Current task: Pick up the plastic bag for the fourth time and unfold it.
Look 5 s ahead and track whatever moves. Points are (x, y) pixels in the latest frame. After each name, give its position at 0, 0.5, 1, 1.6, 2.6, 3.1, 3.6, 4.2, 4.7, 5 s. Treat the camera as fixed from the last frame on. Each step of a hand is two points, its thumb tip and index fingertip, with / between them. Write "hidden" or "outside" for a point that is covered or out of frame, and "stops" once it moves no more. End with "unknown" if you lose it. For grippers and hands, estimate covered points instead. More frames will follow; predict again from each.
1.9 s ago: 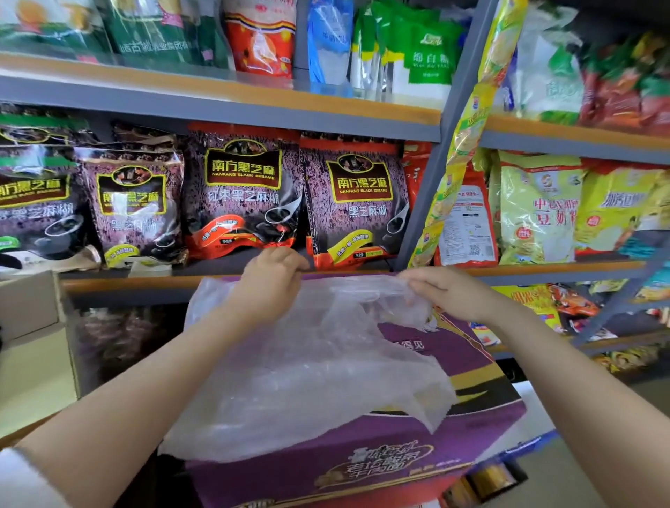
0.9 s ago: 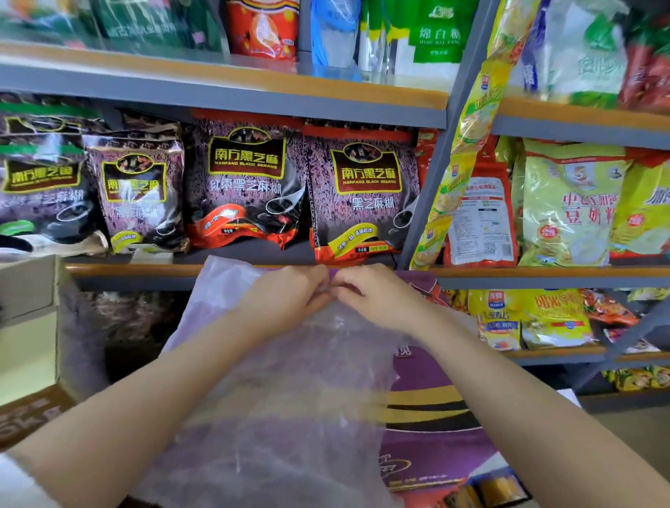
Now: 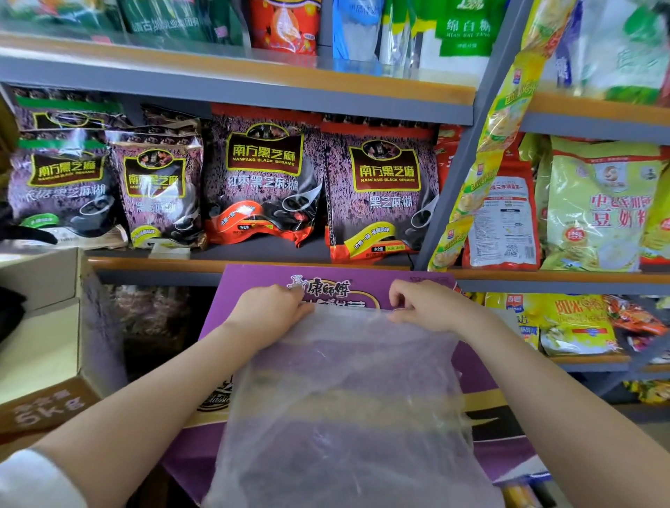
translucent white plastic bag: (345, 408) (335, 359) (339, 352) (328, 295) (351, 301) (366, 294) (340, 304) (319, 348) (300, 345) (308, 358)
left hand: (313, 299)/(292, 294) (328, 279)/(319, 267) (334, 317)/(324, 269) (274, 318)/(278, 314) (242, 272)/(244, 275) (245, 294)/(266, 285) (273, 316)/(269, 313) (230, 381)/(218, 368) (162, 397)/(153, 393) (162, 429)/(152, 434)
right hand: (385, 314)/(395, 308) (363, 256)/(376, 255) (394, 294)/(399, 268) (344, 302)/(361, 321) (402, 320)/(401, 297) (486, 308)/(472, 290) (337, 305)/(336, 307) (252, 310)/(251, 322) (208, 334)/(189, 308) (236, 311)/(227, 279)

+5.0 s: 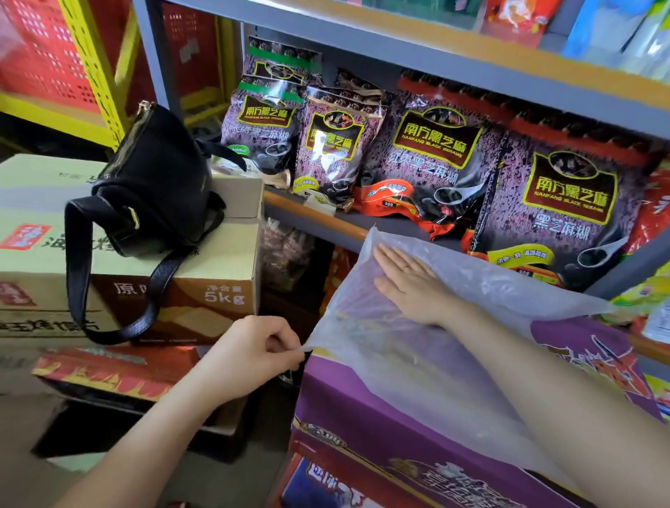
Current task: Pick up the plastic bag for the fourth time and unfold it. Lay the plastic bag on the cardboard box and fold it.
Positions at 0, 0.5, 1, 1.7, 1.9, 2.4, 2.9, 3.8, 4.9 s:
translucent white plastic bag: (440, 351) (438, 335) (430, 332) (464, 300) (476, 307) (474, 310) (463, 316) (493, 328) (509, 298)
left hand: (305, 350)/(299, 351) (314, 243)/(334, 291) (324, 285)/(313, 290) (359, 282)/(345, 245) (441, 328)/(433, 290) (377, 332)/(423, 322) (520, 374)/(532, 326) (481, 379)/(431, 286) (487, 315)/(475, 303)
right hand: (377, 278)/(375, 247) (355, 246)/(339, 232) (346, 251)/(347, 258) (437, 354)/(449, 343) (476, 327)/(475, 329) (536, 341)/(521, 320) (607, 405)/(594, 375) (534, 387)/(541, 344) (504, 302)/(499, 303)

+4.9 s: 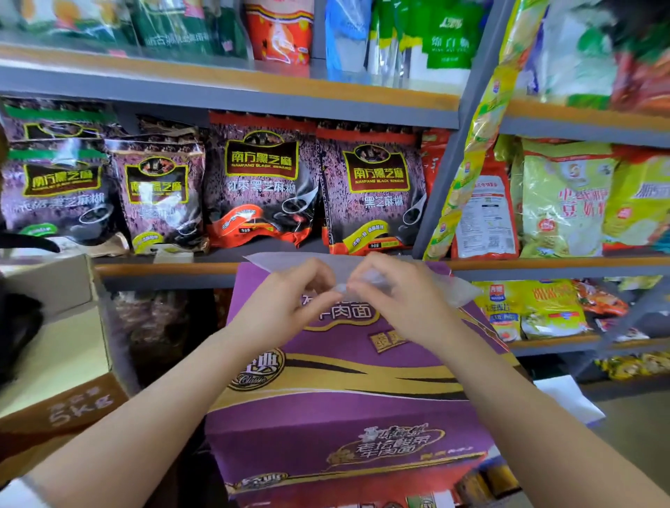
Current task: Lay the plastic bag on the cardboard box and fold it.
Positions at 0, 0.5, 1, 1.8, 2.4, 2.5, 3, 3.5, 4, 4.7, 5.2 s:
translucent white plastic bag: (351, 275) (359, 297) (363, 328) (408, 381) (378, 335) (373, 331) (371, 327) (372, 321) (376, 321) (376, 326) (357, 326)
left hand: (342, 296)/(331, 290) (289, 303)/(295, 304) (339, 404)/(331, 336) (295, 393)/(315, 390) (289, 327)/(271, 339) (283, 323)/(269, 328) (346, 339)/(312, 303) (349, 338)/(317, 292) (352, 362)/(323, 292) (371, 355)/(325, 297) (465, 329)/(437, 288)
right hand: (346, 281)/(345, 282) (340, 330)/(341, 343) (344, 366)/(344, 322) (446, 393)/(478, 402) (389, 304)/(399, 317) (385, 297)/(390, 307) (364, 297)/(377, 302) (364, 285)/(370, 288) (333, 316)/(323, 284) (424, 308)/(442, 279) (461, 279)/(456, 282)

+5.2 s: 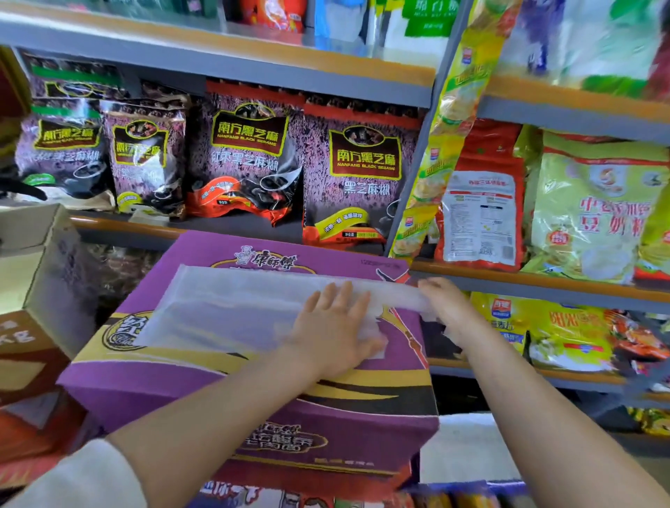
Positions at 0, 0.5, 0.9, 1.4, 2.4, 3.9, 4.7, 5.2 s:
translucent white plastic bag: (283, 311) (347, 330) (345, 332) (325, 306) (318, 309) (320, 306) (316, 303) (317, 296)
left hand: (384, 333)/(371, 285) (403, 348)/(391, 303) (371, 375)/(367, 328) (306, 323)/(293, 339) (336, 287)/(338, 254) (315, 349)/(306, 281) (314, 361)/(314, 308) (290, 341)/(297, 323)
right hand: (417, 281)/(415, 284) (461, 382)/(454, 388) (396, 320)/(411, 335) (338, 247)/(341, 264) (344, 292)/(358, 282) (305, 270)/(322, 242) (354, 353)/(329, 310) (355, 313)/(358, 320)

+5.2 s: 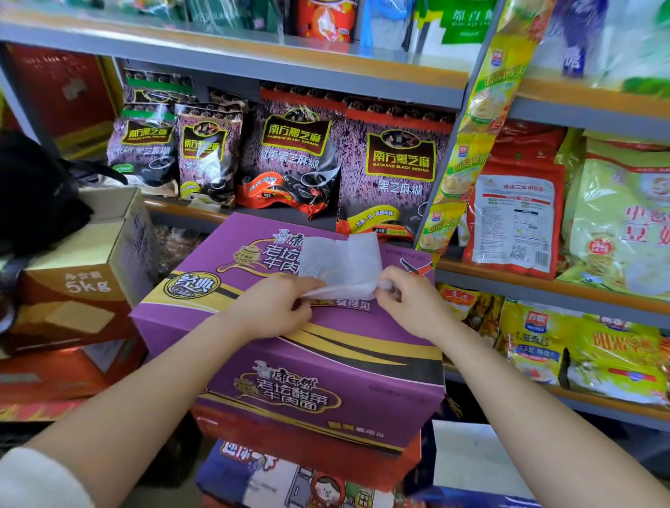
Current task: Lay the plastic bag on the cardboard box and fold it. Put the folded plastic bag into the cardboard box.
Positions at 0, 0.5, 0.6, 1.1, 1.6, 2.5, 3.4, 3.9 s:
translucent white plastic bag: (341, 269) (342, 310) (341, 308) (345, 303) (345, 296) (331, 301) (331, 343) (414, 456)
left hand: (314, 304)/(322, 294) (305, 289)/(287, 310) (304, 286)/(285, 303) (307, 295)/(302, 270) (336, 306)/(321, 268) (329, 304)/(310, 259) (311, 396)/(319, 323) (353, 476)/(356, 458)
right hand: (375, 288)/(376, 294) (377, 295)/(380, 319) (377, 289)/(384, 316) (380, 271)/(383, 276) (353, 261)/(363, 273) (342, 284)/(345, 259) (339, 351)/(339, 292) (442, 440)/(442, 437)

